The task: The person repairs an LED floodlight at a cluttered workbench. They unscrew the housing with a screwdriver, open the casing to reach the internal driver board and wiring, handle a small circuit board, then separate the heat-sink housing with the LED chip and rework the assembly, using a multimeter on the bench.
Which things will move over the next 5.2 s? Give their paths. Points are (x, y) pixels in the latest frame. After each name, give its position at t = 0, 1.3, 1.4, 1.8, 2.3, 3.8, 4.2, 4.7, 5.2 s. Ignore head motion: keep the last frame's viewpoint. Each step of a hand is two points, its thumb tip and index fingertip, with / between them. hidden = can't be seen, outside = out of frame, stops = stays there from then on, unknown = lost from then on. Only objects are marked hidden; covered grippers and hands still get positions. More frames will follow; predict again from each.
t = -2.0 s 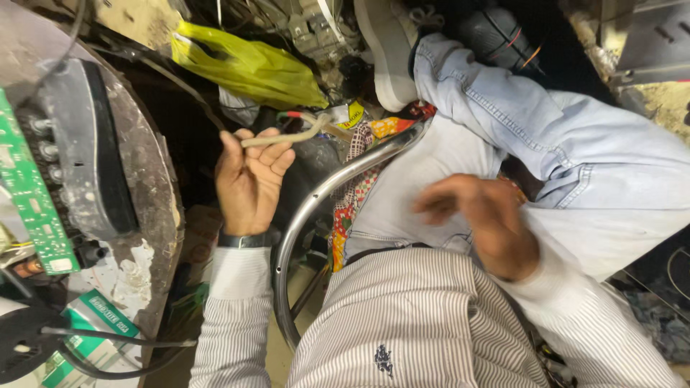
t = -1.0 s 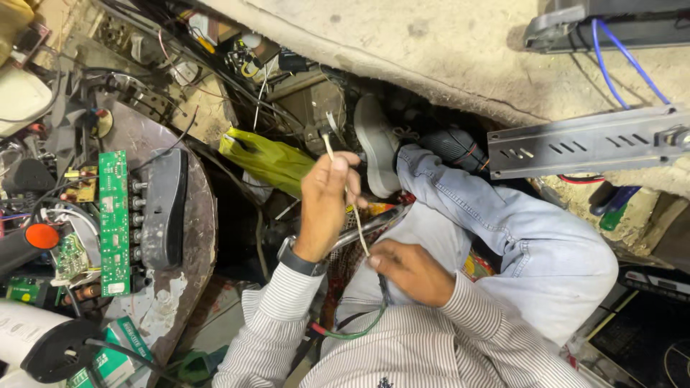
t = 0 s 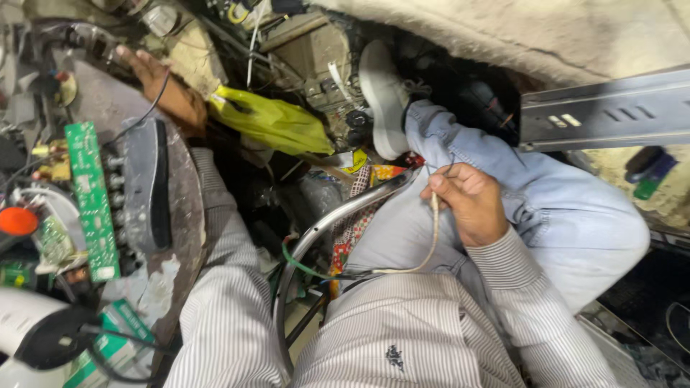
beige cable with red and green taped splice: (372, 273) (434, 196) (434, 191) (422, 194) (431, 190) (426, 181) hidden hidden hidden
left hand: (146, 54)/(103, 33) (675, 167)/(661, 160) (679, 159)/(667, 148) outside outside (686, 136)/outside (679, 129)/(687, 118) (684, 130)/(686, 119) outside
right hand: (436, 179)/(434, 178) outside outside outside outside outside outside outside outside

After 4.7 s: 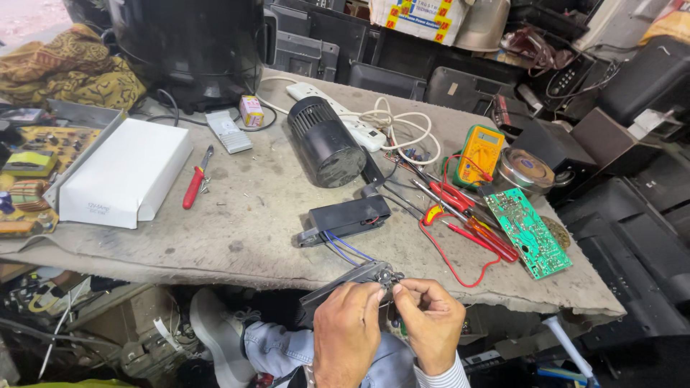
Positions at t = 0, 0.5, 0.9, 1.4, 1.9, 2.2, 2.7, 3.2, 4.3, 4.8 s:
black finned LED light with driver box: (326, 141) (326, 141) (326, 141) (326, 141) (326, 141) (326, 141) (326, 141) (326, 141) (327, 143) (343, 111)
black lamp front ring: (308, 106) (308, 106) (308, 106) hidden hidden hidden hidden hidden (310, 105) (364, 135)
left hand: (378, 293)/(376, 289) (382, 294)/(378, 288) (382, 294)/(380, 287) (379, 289)/(378, 283) (452, 355)/(451, 348) outside outside outside (337, 111)/(275, 118) (367, 118)/(322, 78)
right hand: (399, 288)/(401, 284) (405, 287)/(407, 281) (406, 287)/(408, 281) (403, 284)/(406, 281) (478, 359)/(468, 340) outside outside unknown

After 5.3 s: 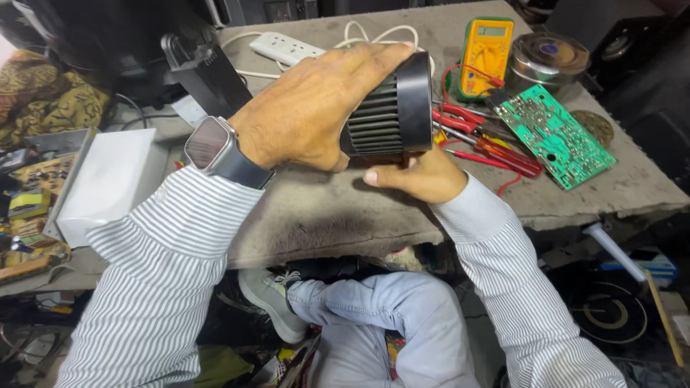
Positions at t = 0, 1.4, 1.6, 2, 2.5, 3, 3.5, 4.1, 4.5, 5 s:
black finned LED light with driver box: (361, 113) (404, 151) (400, 144) (395, 154) (388, 151) (387, 149) (384, 150) (382, 149) (382, 148) (381, 138)
black lamp front ring: (416, 102) (441, 159) (416, 135) (420, 144) (432, 155) (437, 151) (443, 153) (451, 151) (474, 146) (473, 152)
right hand: (370, 174)/(371, 107) (448, 118)/(436, 122) (433, 132)/(440, 113) (441, 151)/(429, 126) (439, 197)/(469, 96) (444, 173)/(455, 95) (436, 170)/(447, 104) (439, 171)/(451, 96) (427, 174)/(441, 107) (448, 118)/(452, 120)

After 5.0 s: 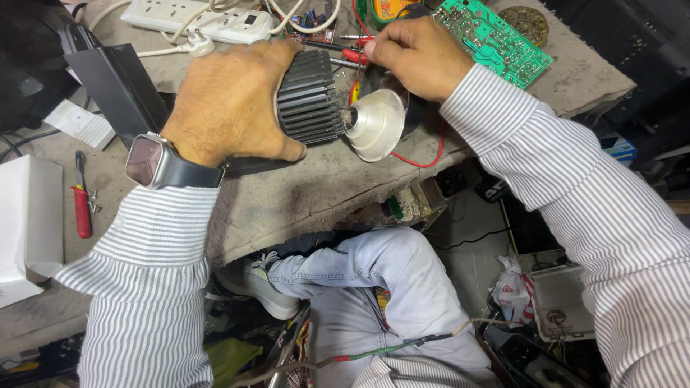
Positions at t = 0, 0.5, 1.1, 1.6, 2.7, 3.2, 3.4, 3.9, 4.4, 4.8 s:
black finned LED light with driver box: (291, 99) (280, 110) (218, 174) (225, 164) (234, 183) (231, 170) (236, 183) (230, 172) (257, 143) (238, 112)
black lamp front ring: (390, 92) (411, 115) (411, 115) (411, 115) (390, 118) outside hidden hidden hidden hidden
silver-white reflector cone: (374, 125) (372, 112) (383, 109) (379, 106) (401, 111) outside hidden hidden hidden hidden
left hand: (298, 147)/(291, 50) (292, 158)/(280, 55) (260, 188)/(179, 141) (272, 188)/(189, 136) (274, 194)/(210, 157) (258, 186)/(211, 146) (250, 189)/(219, 167) (259, 180)/(205, 147) (291, 167)/(246, 105) (254, 115)/(253, 59)
right hand: (368, 54)/(376, 55) (368, 142)/(380, 70) (381, 128)/(384, 54) (387, 120)/(374, 78) (409, 138)/(423, 116) (347, 17)/outside outside outside (318, 104)/(315, 89) (384, 95)/(389, 42)

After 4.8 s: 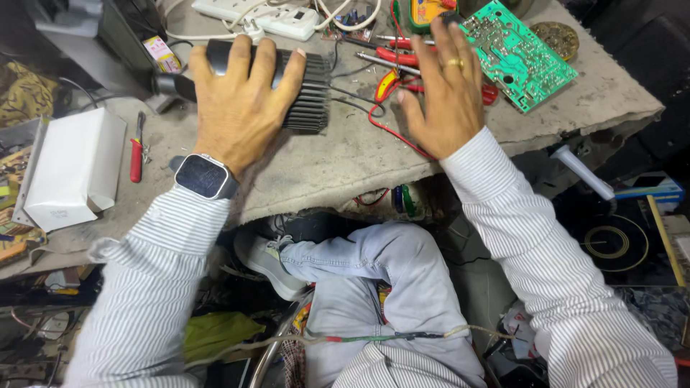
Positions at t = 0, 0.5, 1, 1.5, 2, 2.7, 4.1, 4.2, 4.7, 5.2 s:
black finned LED light with driver box: (275, 88) (267, 41) (291, 39) outside outside (282, 71) (283, 77) (285, 77) (274, 75) (285, 82)
left hand: (288, 94)/(294, 43) (307, 56)/(318, 16) (305, 43)/(317, 13) (362, 22)/outside (367, 42)/outside (329, 94)/(220, 39) (334, 100)/(221, 51) (335, 99)/(220, 50) (326, 95)/(208, 52) (321, 97)/(224, 55)
right hand: (408, 92)/(418, 43) (411, 108)/(421, 78) (409, 109)/(420, 83) (404, 113)/(417, 85) (404, 115)/(419, 85) (407, 119)/(419, 91) (404, 120)/(411, 95) (402, 113)/(412, 87) (298, 174)/(305, 79) (287, 174)/(283, 85)

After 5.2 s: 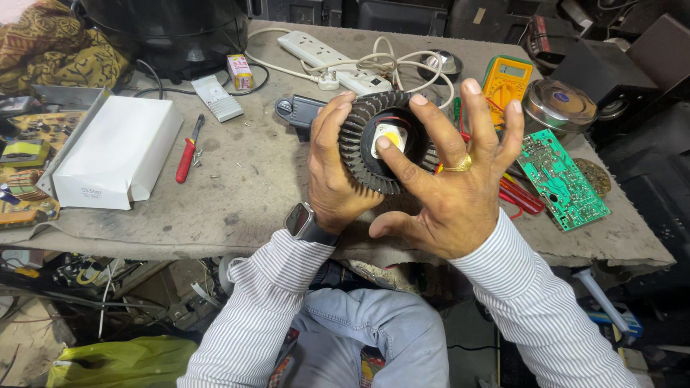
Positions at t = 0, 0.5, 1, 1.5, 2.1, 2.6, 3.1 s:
black finned LED light with driver box: (379, 142) (387, 144) (397, 151) (401, 158) (409, 167) (415, 167) (428, 134)
left hand: (399, 163)/(344, 105) (410, 175)/(348, 107) (409, 174)/(362, 113) (407, 175)/(368, 116) (409, 185)/(387, 127) (397, 196)/(379, 122) (297, 195)/(260, 137)
right hand: (365, 229)/(383, 146) (383, 212)/(393, 142) (413, 195)/(423, 163) (408, 208)/(479, 160) (382, 226)/(458, 123) (405, 205)/(474, 127) (492, 106)/(437, 104)

